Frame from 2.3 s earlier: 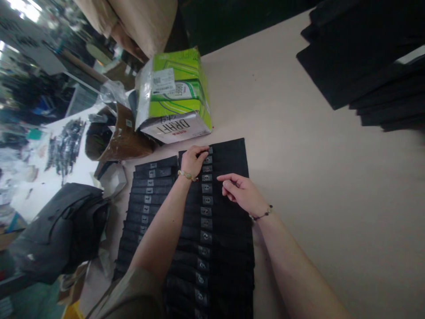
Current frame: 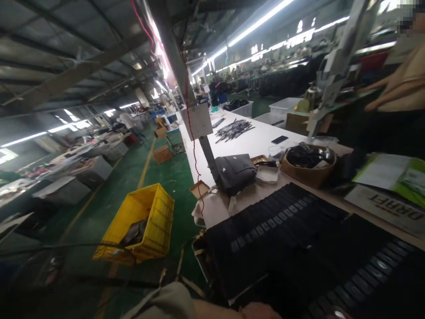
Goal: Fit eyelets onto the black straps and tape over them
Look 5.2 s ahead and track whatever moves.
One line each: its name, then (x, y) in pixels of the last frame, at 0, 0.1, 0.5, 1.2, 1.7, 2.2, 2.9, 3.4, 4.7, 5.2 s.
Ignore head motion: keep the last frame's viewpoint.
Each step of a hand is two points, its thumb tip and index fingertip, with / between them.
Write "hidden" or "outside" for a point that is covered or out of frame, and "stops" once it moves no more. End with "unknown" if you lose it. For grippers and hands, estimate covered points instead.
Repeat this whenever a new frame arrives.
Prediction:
handful of silver eyelets: hidden hidden (225, 282) (221, 292) (228, 288) (238, 280) (240, 276) (243, 259) stops
silver eyelet: hidden hidden hidden hidden hidden (237, 263) (238, 241) (236, 240) stops

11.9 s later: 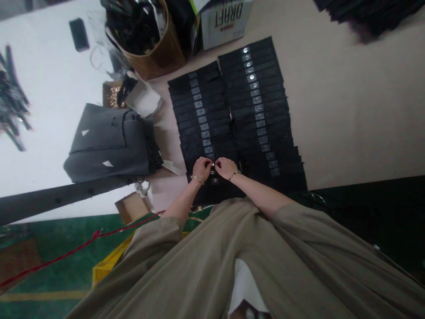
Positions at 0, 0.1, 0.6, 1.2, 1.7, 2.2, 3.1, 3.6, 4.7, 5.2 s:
handful of silver eyelets: (220, 165) (220, 165) (219, 164) (219, 164) (218, 164) (218, 164) (219, 164) (218, 163) hidden (249, 179)

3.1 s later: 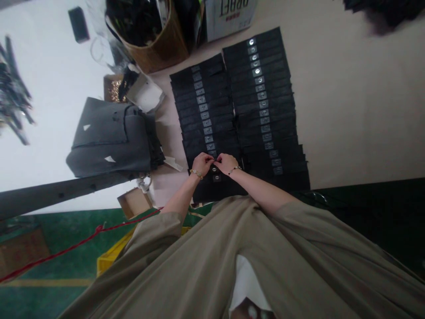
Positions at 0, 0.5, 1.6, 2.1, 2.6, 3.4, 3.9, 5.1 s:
handful of silver eyelets: (220, 161) (219, 160) hidden (252, 177) (246, 175) (236, 166) (225, 155) (224, 156)
left hand: (212, 161)/(213, 160) (212, 160)/(213, 157) (218, 166)/(220, 164) (210, 162)/(211, 159) (234, 153)/(234, 151) (208, 155)/(209, 152) (213, 156)/(213, 154) (213, 155)/(213, 154)

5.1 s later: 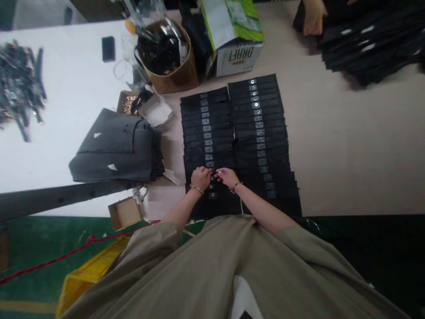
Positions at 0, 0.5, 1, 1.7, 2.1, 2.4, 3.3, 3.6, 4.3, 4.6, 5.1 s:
handful of silver eyelets: (221, 175) (221, 176) (221, 169) (221, 173) (219, 171) (220, 171) (218, 158) (219, 157) (221, 162) (219, 157) (220, 157)
left hand: (211, 172)/(211, 171) (212, 175)/(216, 173) (211, 165)/(211, 165) (212, 166)/(213, 163) (209, 166)/(210, 163) (209, 165)/(210, 162) (208, 157)/(208, 156) stops
right hand: (218, 173)/(215, 171) (213, 174)/(213, 177) (215, 165)/(213, 167) (217, 168)/(215, 169) (213, 167)/(212, 170) (216, 168)/(213, 167) (214, 152)/(211, 153) (216, 154)/(213, 152) (219, 160)/(216, 158) (216, 157)/(213, 153) (215, 155)/(214, 155)

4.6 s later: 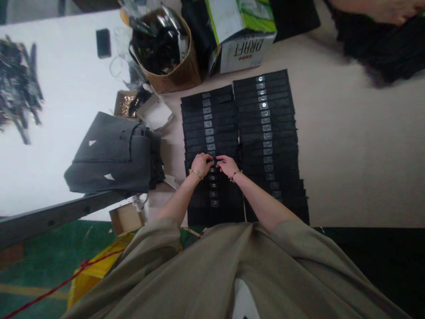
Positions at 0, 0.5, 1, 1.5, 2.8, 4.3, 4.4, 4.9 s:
handful of silver eyelets: (222, 164) (223, 163) (223, 162) (224, 156) (223, 148) (223, 140) stops
left hand: (212, 163)/(212, 162) (212, 163)/(210, 163) (216, 164)/(217, 160) (212, 155)/(212, 153) (211, 148)/(211, 145) (211, 140)/(212, 137) (211, 140)/(212, 137) (214, 139)/(216, 136)
right hand: (219, 163)/(215, 159) (218, 162)/(217, 161) (217, 161)/(214, 158) (220, 155)/(218, 151) (217, 144)/(216, 145) (219, 139)/(218, 134) (220, 138)/(219, 134) (214, 136)/(215, 141)

